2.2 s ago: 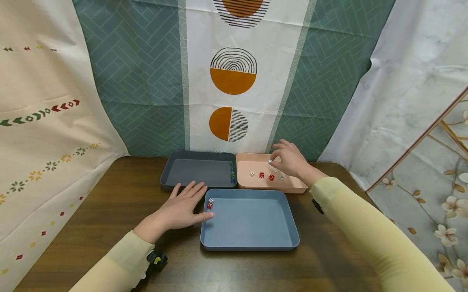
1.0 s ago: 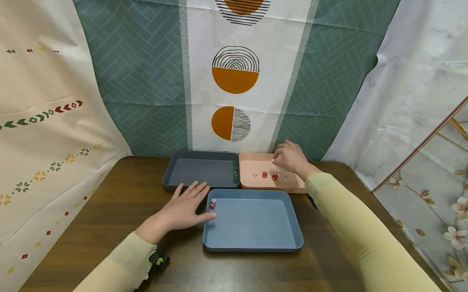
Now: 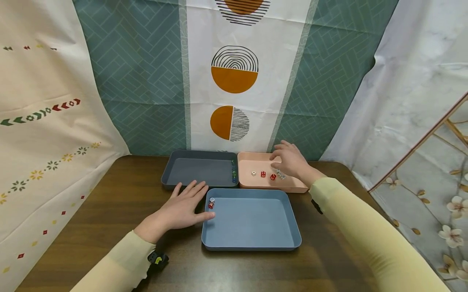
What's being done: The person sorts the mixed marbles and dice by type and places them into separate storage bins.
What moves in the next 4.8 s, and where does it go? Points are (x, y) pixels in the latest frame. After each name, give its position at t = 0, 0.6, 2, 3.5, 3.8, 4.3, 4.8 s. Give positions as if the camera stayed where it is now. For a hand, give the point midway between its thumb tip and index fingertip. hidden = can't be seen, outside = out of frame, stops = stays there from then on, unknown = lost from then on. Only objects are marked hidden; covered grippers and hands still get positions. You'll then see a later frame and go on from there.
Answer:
small white die: (212, 200) (212, 200) (212, 200) (212, 200) (213, 202) (214, 201) (222, 194)
right hand: (270, 163) (251, 172) (221, 198) (212, 202) (212, 202) (213, 203) (221, 195)

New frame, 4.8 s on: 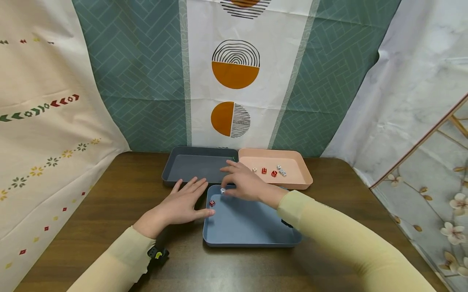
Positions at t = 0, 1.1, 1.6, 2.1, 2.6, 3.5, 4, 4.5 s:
small white die: (223, 191) (249, 173) (260, 166) (269, 160) (272, 157) (274, 156) (275, 155) (267, 166)
right hand: (221, 192) (247, 176) (260, 169) (268, 162) (272, 159) stops

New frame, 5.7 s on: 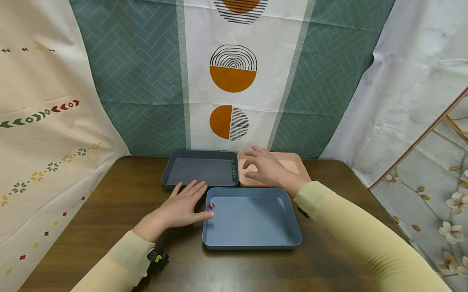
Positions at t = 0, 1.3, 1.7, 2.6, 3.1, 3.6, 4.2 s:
right hand: (244, 173) (220, 193) (216, 199) (211, 208) stops

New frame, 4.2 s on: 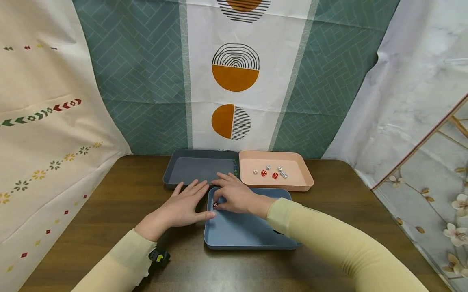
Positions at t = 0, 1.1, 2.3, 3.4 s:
red die: (215, 205) (235, 185) (263, 161) hidden
right hand: (214, 208) (234, 188) (262, 164) unknown

